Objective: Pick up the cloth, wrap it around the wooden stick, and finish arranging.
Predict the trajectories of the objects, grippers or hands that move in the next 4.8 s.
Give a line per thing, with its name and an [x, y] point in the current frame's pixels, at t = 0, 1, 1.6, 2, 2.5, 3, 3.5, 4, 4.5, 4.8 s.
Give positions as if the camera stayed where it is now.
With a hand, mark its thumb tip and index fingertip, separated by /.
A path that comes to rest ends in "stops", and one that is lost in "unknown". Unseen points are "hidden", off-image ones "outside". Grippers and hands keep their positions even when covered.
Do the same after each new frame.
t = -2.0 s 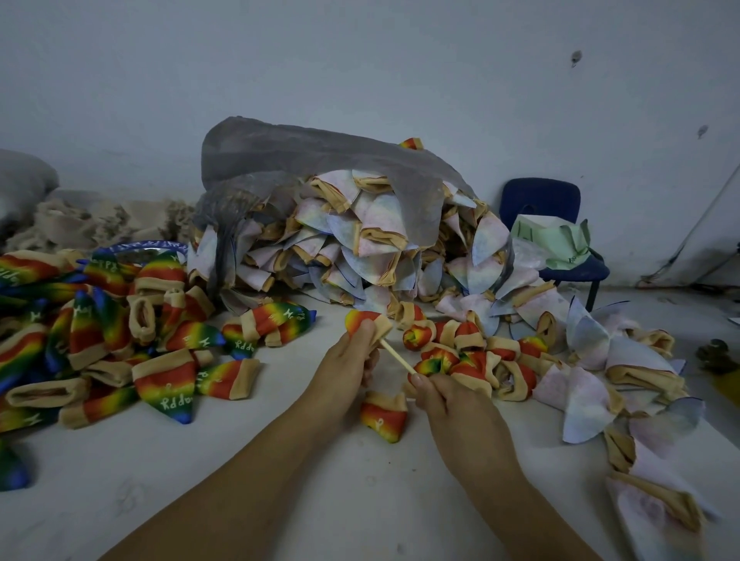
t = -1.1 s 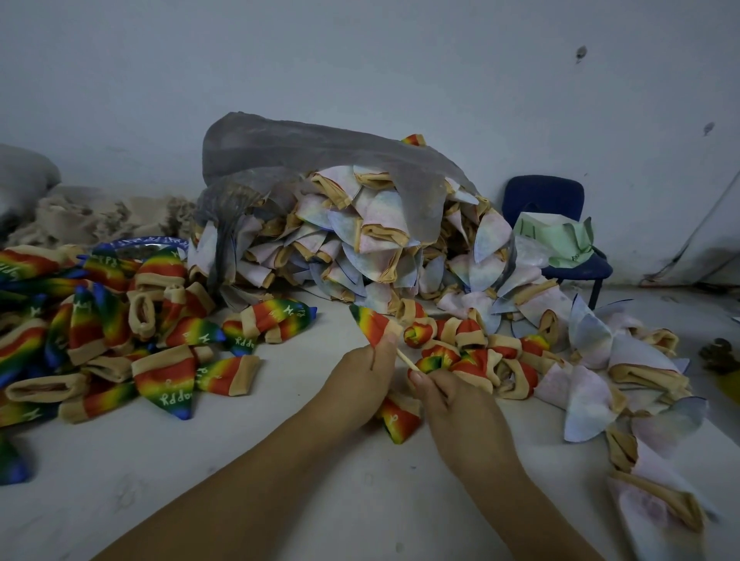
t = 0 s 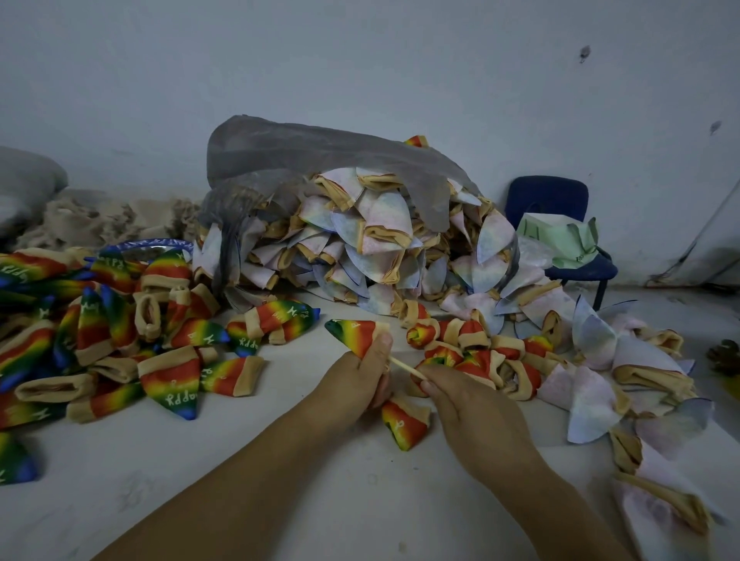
wooden stick: [401, 364] [397, 362] [391, 364] [393, 366] [389, 362] [397, 364] [392, 365] [404, 365] [418, 349] [428, 351]
rainbow cloth cone with tan cuff: [358, 335] [350, 345] [352, 342] [349, 325] [353, 327] [360, 329] [348, 333] [367, 339] [376, 323] [387, 325]
left hand: [388, 328]/[378, 401] [345, 304]/[380, 331] [366, 311]/[365, 339] [367, 308]/[380, 351] [355, 302]/[374, 320] [367, 310]/[392, 350] [362, 312]/[399, 351] [361, 308]/[409, 341] [383, 324]/[397, 332] [395, 324]/[415, 358]
right hand: [425, 378]/[408, 371] [420, 378]/[410, 383] [411, 380]/[407, 385] [405, 381]/[399, 387] [404, 380]/[407, 398] [408, 379]/[402, 386] [405, 381]/[401, 390] [413, 376]/[408, 381] [439, 366]/[434, 379] [442, 364]/[435, 372]

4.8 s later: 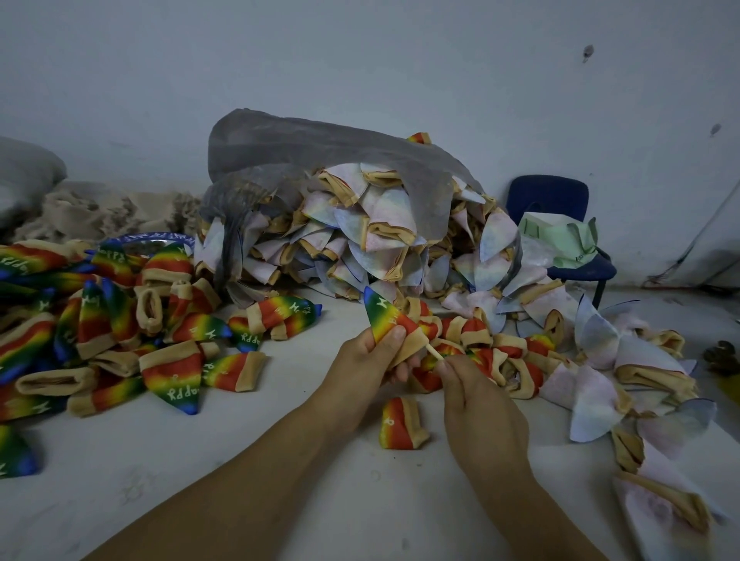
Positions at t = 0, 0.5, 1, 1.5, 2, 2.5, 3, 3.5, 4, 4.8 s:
wooden stick: [431, 349] [430, 344] [412, 358] [415, 360] [423, 357] [422, 355] [409, 351] [448, 333] [424, 342] [480, 326]
rainbow cloth cone with tan cuff: [391, 323] [396, 312] [379, 327] [382, 327] [390, 335] [381, 333] [371, 324] [334, 315] [419, 354] [440, 372]
left hand: [399, 321]/[418, 356] [389, 320]/[394, 321] [380, 307]/[389, 321] [399, 330]/[407, 324] [409, 330]/[422, 355] [389, 316]/[390, 362] [368, 311]/[387, 341] [339, 303]/[355, 322] [407, 331]/[428, 351] [446, 368]/[418, 384]
right hand: [445, 362]/[438, 370] [442, 361]/[428, 360] [432, 373]/[422, 362] [435, 371]/[420, 356] [440, 367]/[429, 358] [441, 367]/[424, 344] [430, 368]/[424, 375] [462, 363]/[459, 378] [418, 361]/[430, 385] [456, 335]/[441, 344]

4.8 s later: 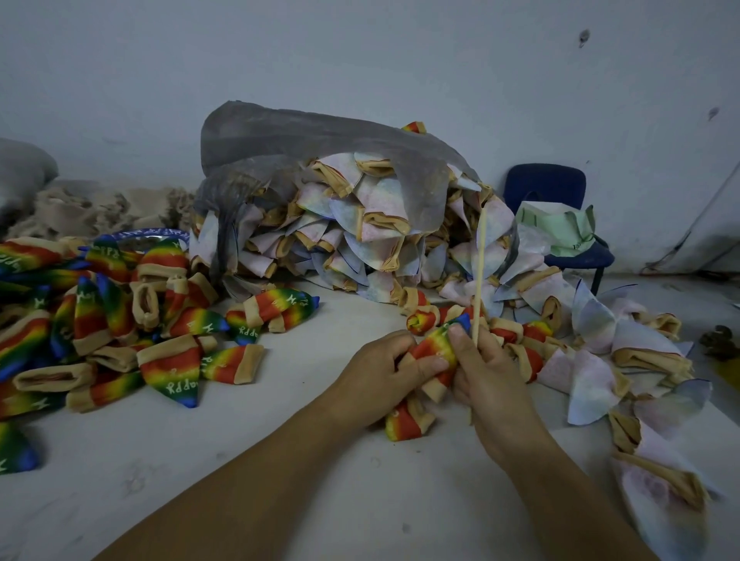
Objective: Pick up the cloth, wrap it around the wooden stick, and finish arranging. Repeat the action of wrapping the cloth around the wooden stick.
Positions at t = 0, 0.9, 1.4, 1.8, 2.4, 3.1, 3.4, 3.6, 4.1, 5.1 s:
wooden stick: [476, 312] [494, 317] [473, 322] [497, 323] [504, 321] [491, 318] [492, 316] [475, 317] [481, 323] [461, 311]
rainbow cloth cone with tan cuff: [435, 353] [447, 345] [435, 327] [265, 340] stops
rainbow cloth cone with pale lining: hidden hidden hidden hidden hidden [385, 231] [391, 265] [428, 326] [436, 316] [432, 336]
bunched rainbow cloth with tan cuff: [408, 420] [408, 420] [408, 420] [408, 420] [391, 373] [417, 405] stops
left hand: [443, 355]/[416, 372] [433, 339]/[426, 359] [424, 327]/[421, 355] [401, 310]/[412, 342] [404, 343]/[400, 349] [373, 215]/[371, 237] [367, 266]/[379, 282] [393, 314]/[401, 344] [393, 317]/[410, 336] [410, 328]/[432, 330]
right hand: [453, 322]/[438, 331] [469, 320]/[455, 325] [446, 330]/[438, 349] [496, 320]/[455, 336] [505, 323]/[462, 344] [492, 325]/[453, 350] [493, 321]/[452, 350] [477, 319]/[435, 333] [454, 332]/[446, 345] [442, 340]/[431, 342]

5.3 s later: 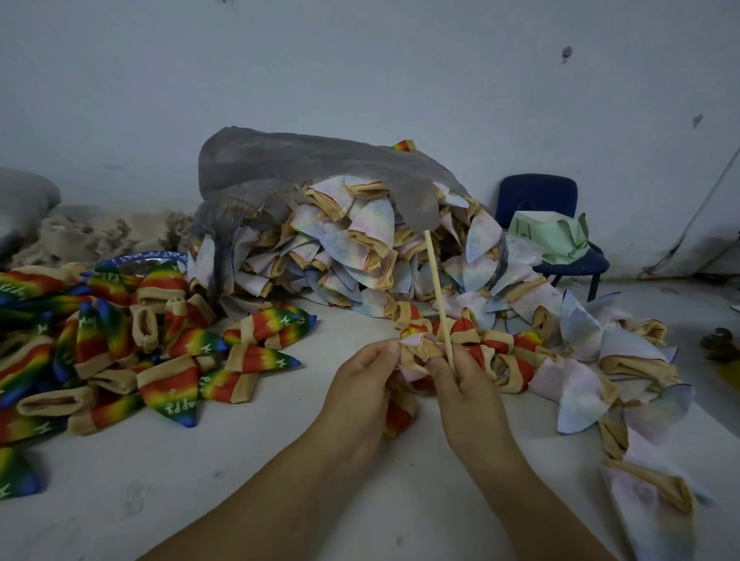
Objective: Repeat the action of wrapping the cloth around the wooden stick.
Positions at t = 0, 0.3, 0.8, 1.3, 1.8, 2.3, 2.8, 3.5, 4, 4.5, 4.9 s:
wooden stick: [445, 327] [457, 325] [456, 324] [417, 340] [430, 332] [456, 337] [472, 345] [481, 325] [444, 330] [474, 335] [482, 344]
rainbow cloth cone with pale lining: [419, 356] [422, 362] [424, 367] [404, 359] [397, 350] [409, 356] [412, 354] [406, 347] [407, 353] [410, 360] [423, 357]
left hand: [391, 347]/[415, 344] [409, 340]/[438, 349] [429, 355]/[432, 339] [396, 337]/[406, 331] [388, 330]/[392, 315] [395, 338]/[400, 326] [387, 338]/[399, 340] [381, 334]/[392, 338] [381, 338]/[397, 348] [384, 339]/[399, 350] [401, 338]/[415, 338]
right hand: [430, 353]/[416, 357] [441, 342]/[421, 367] [444, 344]/[422, 362] [416, 356]/[410, 355] [402, 356]/[395, 366] [416, 353]/[409, 351] [431, 352]/[417, 346] [441, 335]/[435, 337] [426, 351]/[424, 355] [432, 354]/[425, 359] [439, 350]/[438, 366]

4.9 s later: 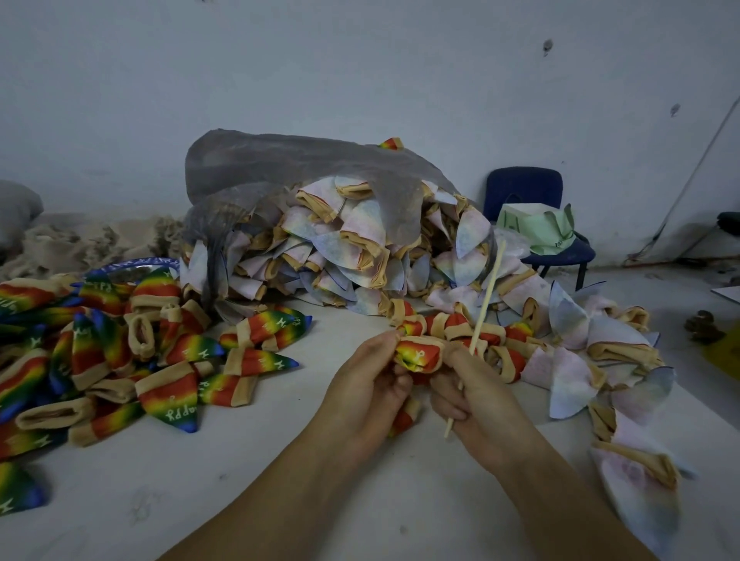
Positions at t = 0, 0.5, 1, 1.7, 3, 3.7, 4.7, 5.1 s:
wooden stick: [475, 338] [459, 332] [451, 334] [461, 333] [413, 377] [398, 382] [409, 380] [418, 369]
rainbow cloth cone with pale lining: [419, 353] [406, 354] [405, 373] [381, 341] [375, 358] [352, 358] [358, 348] [363, 346]
left hand: [397, 335]/[411, 334] [391, 345]/[402, 321] [385, 329]/[404, 316] [388, 327]/[390, 321] [387, 329]/[393, 337] [364, 323]/[362, 340] [392, 337]/[385, 365] [432, 354]/[419, 391]
right hand: [435, 345]/[434, 360] [427, 354]/[421, 366] [419, 350]/[416, 364] [428, 337]/[421, 367] [442, 393]/[433, 382] [434, 396]/[436, 404] [440, 411]/[445, 401] [416, 396]/[416, 405]

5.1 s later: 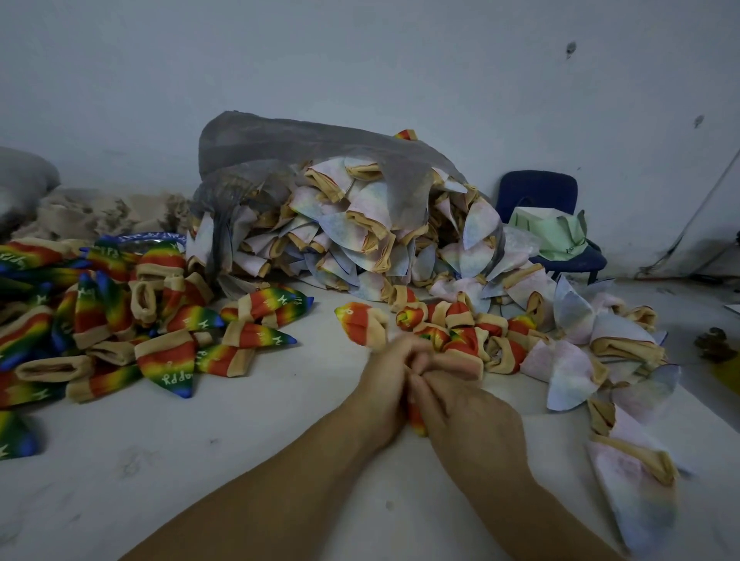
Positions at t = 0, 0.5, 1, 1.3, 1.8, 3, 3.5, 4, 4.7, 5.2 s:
wooden stick: [416, 351] [429, 336] [413, 345] [416, 352] [426, 350] [419, 354] [428, 357] [441, 357] stops
rainbow cloth cone with pale lining: [362, 324] [378, 292] [360, 317] [368, 324] [380, 321] [383, 314] [394, 319] [409, 321] [402, 320] [402, 324]
left hand: [431, 336]/[415, 371] [414, 306]/[427, 357] [345, 279]/[379, 291] [372, 298]/[382, 297] [396, 305]/[400, 316] [387, 289]/[405, 321] [393, 299]/[412, 348] [413, 305]/[432, 324] [398, 307]/[428, 332] [401, 316]/[432, 347]
right hand: [412, 376]/[412, 386] [448, 360]/[435, 359] [435, 366]/[435, 379] [444, 367]/[441, 361] [450, 365]/[444, 362] [434, 366]/[420, 368] [440, 371]/[424, 367] [444, 364]/[432, 358] [453, 368]/[439, 371] [450, 364]/[437, 362]

